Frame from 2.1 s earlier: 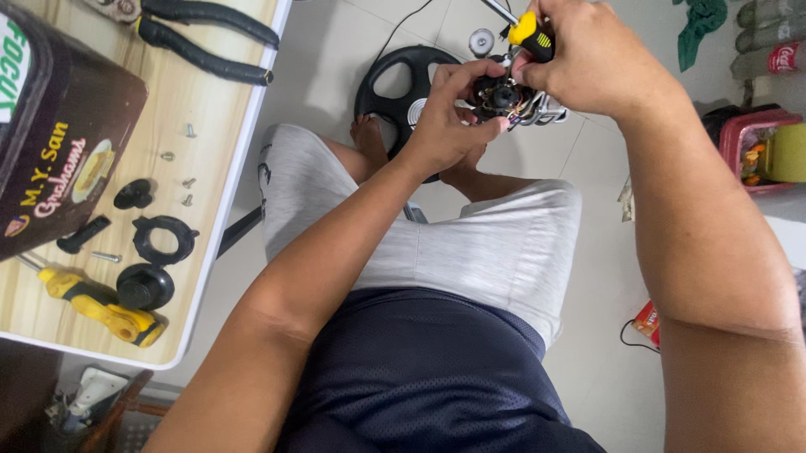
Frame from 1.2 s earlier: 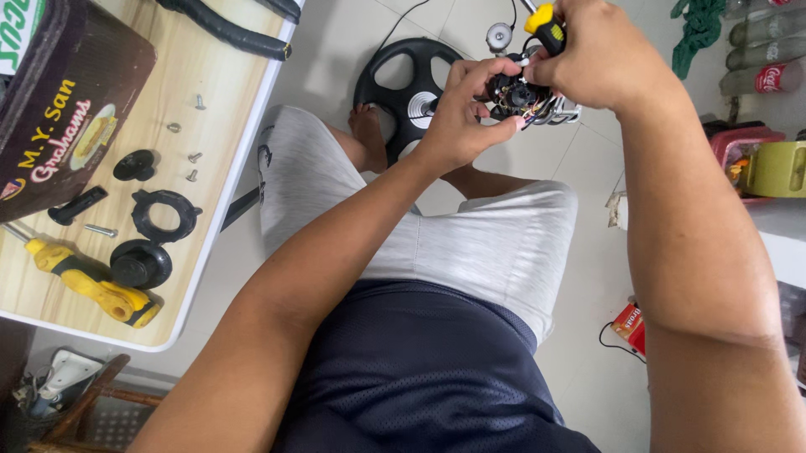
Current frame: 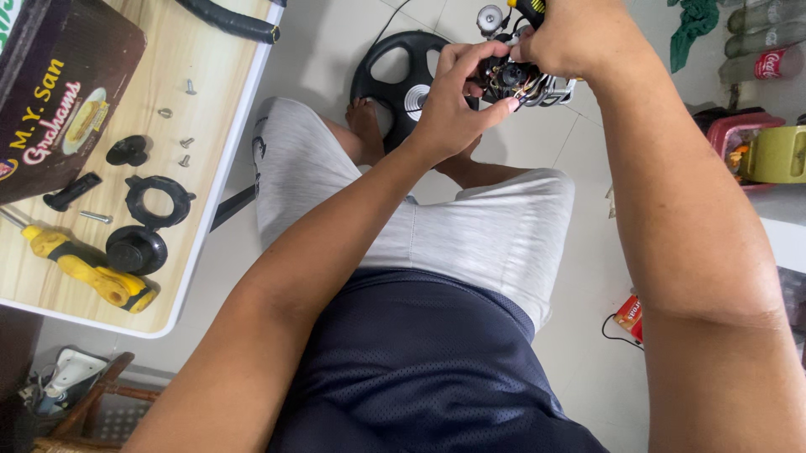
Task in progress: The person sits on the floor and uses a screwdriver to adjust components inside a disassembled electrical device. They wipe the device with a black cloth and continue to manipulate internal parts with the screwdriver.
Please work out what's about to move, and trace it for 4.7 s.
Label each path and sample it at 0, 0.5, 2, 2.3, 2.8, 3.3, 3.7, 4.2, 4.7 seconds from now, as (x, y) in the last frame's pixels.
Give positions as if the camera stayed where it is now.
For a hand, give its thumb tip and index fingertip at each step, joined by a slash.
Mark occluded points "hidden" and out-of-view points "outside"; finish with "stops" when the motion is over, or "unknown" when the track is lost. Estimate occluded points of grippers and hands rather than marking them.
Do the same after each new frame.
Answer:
yellow and black screwdriver: (530, 10) (532, 10) (631, 34) (607, 34) (603, 34) (597, 35) (592, 32) (600, 33) (598, 36)
electric fan motor assembly with wires: (521, 76) (522, 76) (534, 70) stops
right hand: (518, 47)/(539, 20) (520, 54)/(543, 25) (663, 42)/(669, 27) (632, 46)/(636, 23) (633, 47)/(632, 13) (636, 34)/(610, 14) (634, 37)/(615, 12) (645, 39)/(628, 13) (642, 40)/(625, 13)

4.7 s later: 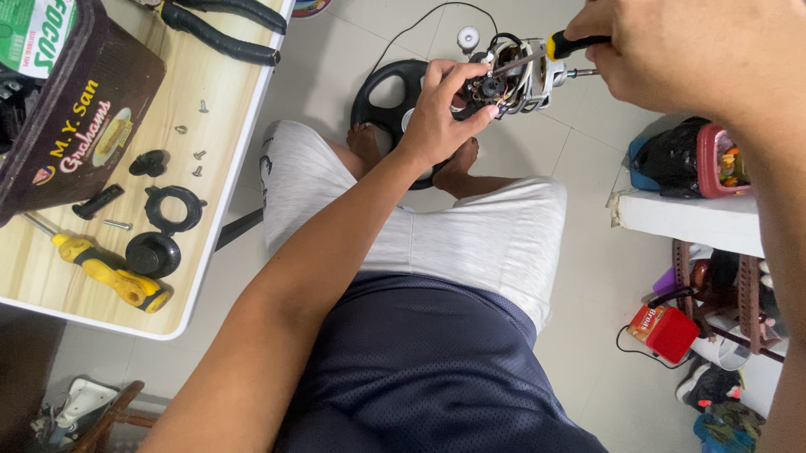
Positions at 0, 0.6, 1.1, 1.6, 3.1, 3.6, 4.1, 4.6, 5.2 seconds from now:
yellow and black screwdriver: (562, 45) (560, 47) (563, 47) (566, 51) (575, 30) (577, 29) (594, 39) (621, 73) (557, 118)
left hand: (493, 111)/(487, 68) (493, 113)/(488, 70) (492, 113)/(486, 69) (492, 112)/(486, 68) (491, 113)/(485, 65) (489, 112)/(484, 63) (494, 114)/(487, 65) (466, 84)/(480, 55) (481, 76)/(490, 74)
right hand: (600, 46)/(583, 24) (598, 47)/(584, 23) (600, 51)/(586, 28) (592, 53)/(597, 21) (620, 7)/(622, 20) (629, 24)/(628, 20) (638, 44)/(655, 42) (671, 93)/(699, 63) (533, 112)/(540, 102)

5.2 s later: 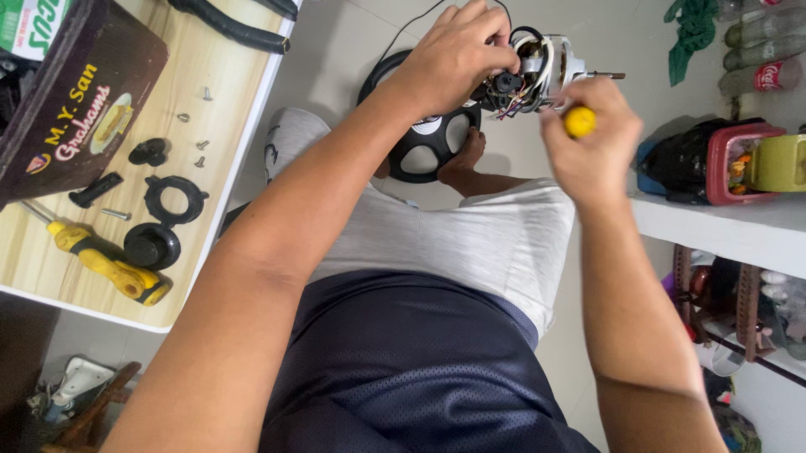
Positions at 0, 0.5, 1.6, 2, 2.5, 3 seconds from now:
yellow and black screwdriver: (578, 121) (541, 93) (568, 73) (554, 60) (558, 75) (548, 100)
electric fan motor assembly with wires: (529, 73) (525, 71) (523, 59) (524, 56) (526, 62) (524, 72)
left hand: (501, 71)/(510, 69) (499, 62)/(502, 57) (477, 74)/(476, 67) (484, 86)/(482, 77) (492, 103)/(490, 91) (482, 138)/(483, 126)
right hand: (553, 112)/(562, 103) (510, 91)/(523, 56) (536, 66)/(556, 43) (539, 63)/(546, 39) (539, 74)/(544, 54) (532, 94)/(531, 78)

